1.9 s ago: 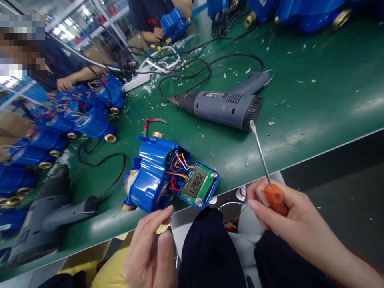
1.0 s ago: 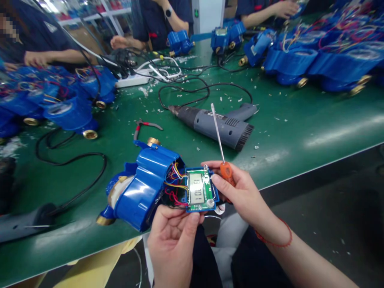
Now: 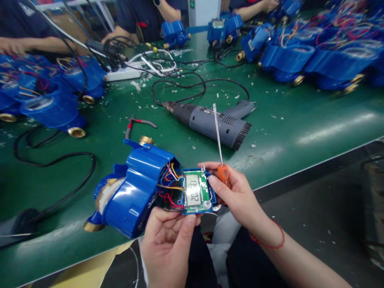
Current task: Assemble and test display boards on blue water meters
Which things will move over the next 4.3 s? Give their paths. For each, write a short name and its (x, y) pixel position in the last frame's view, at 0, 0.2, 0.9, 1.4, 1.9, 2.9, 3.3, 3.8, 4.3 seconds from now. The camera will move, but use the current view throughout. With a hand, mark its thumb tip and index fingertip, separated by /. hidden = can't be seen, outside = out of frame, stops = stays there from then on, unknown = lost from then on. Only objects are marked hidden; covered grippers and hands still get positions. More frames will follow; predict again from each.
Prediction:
orange-handled screwdriver: (222, 165) (225, 167) (239, 182) (239, 175) (230, 165) (217, 166) (216, 164) (213, 164) (212, 166)
left hand: (195, 213)/(179, 220) (194, 213)/(180, 219) (191, 203)/(176, 205) (197, 214)/(182, 199) (190, 214)/(178, 209) (187, 218)/(190, 217) (176, 226)/(178, 239) (185, 224)/(187, 226) (181, 234)/(192, 231)
right hand: (207, 176)/(199, 169) (209, 177)/(201, 168) (212, 190)/(209, 175) (214, 186)/(211, 174) (209, 177)/(205, 170) (208, 183)/(200, 178) (205, 182)/(198, 176) (204, 183)/(197, 177) (202, 185)/(196, 180)

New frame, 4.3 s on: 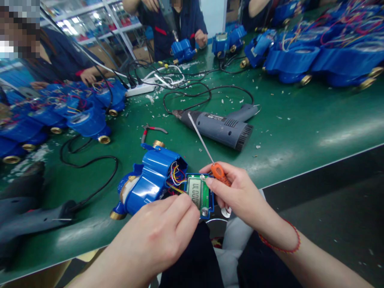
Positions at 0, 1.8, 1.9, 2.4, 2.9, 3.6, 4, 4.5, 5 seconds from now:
blue water meter with display board: (156, 180) (129, 177) (121, 184) (124, 185) (122, 185) (121, 180) (120, 179) stops
orange-handled screwdriver: (214, 164) (82, 116) (76, 129) (95, 105) (156, 119) (151, 134) (150, 136) stops
left hand: (185, 218)/(196, 221) (102, 177)/(120, 162) (103, 178)/(103, 157) (127, 172)/(114, 148) (129, 169)/(113, 146) (131, 168)/(116, 142) (130, 168)/(112, 144) (129, 169)/(110, 144) (131, 171)/(112, 144)
right hand: (205, 181)/(200, 177) (87, 145)/(87, 137) (78, 153)/(80, 144) (82, 128)/(96, 122) (142, 133)/(147, 131) (138, 147)/(146, 150) (134, 152)/(147, 155) (135, 154)/(146, 156) (133, 158)/(146, 157)

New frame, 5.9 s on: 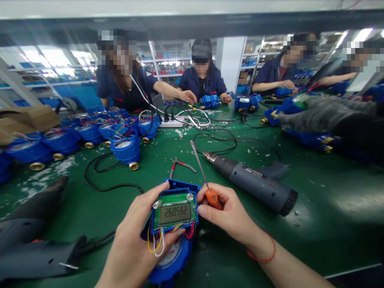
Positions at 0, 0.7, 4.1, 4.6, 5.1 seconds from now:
blue water meter with display board: (172, 235) (171, 235) (179, 207) (176, 204) (172, 216)
orange-handled screwdriver: (208, 189) (207, 190) (235, 217) (232, 217) (235, 219)
left hand: (179, 223)/(167, 187) (172, 222)/(163, 189) (180, 199)/(173, 172) (179, 203)/(170, 176) (178, 204)/(176, 173)
right hand: (195, 212)/(201, 208) (194, 216)/(198, 208) (243, 232)/(230, 216) (240, 232)/(229, 219) (245, 231)/(233, 220)

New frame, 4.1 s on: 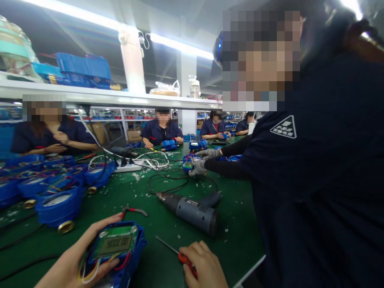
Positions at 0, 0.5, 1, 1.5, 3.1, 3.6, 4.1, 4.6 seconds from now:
blue water meter with display board: (117, 256) (114, 253) (106, 270) (99, 283) (100, 284) (102, 275) (100, 287) outside
orange-handled screwdriver: (181, 254) (179, 257) (180, 257) (156, 243) (156, 243) (156, 243) hidden hidden
left hand: (118, 246)/(116, 219) (116, 250)/(112, 224) (115, 251)/(120, 219) (108, 250)/(122, 215) unknown
right hand: (188, 269)/(177, 256) (188, 273)/(178, 260) (189, 268)/(179, 259) (135, 260)/(138, 224) (127, 263)/(128, 222) (120, 263)/(122, 228) (123, 246)/(127, 221) (120, 244)/(128, 218)

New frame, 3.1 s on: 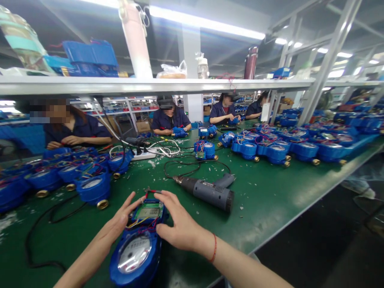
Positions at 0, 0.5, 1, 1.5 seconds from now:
right hand: (157, 230)/(153, 199) (151, 230)/(149, 204) (153, 217)/(153, 198) (150, 215)/(153, 196)

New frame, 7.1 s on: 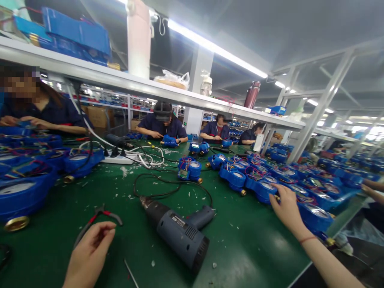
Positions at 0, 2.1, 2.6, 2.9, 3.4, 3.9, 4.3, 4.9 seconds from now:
blue water meter with display board: (190, 169) (183, 157) (115, 242) outside outside outside outside outside
right hand: (270, 194)/(270, 186) (188, 148)/(185, 152) (137, 215)/(127, 226) outside outside outside outside/(109, 258) outside

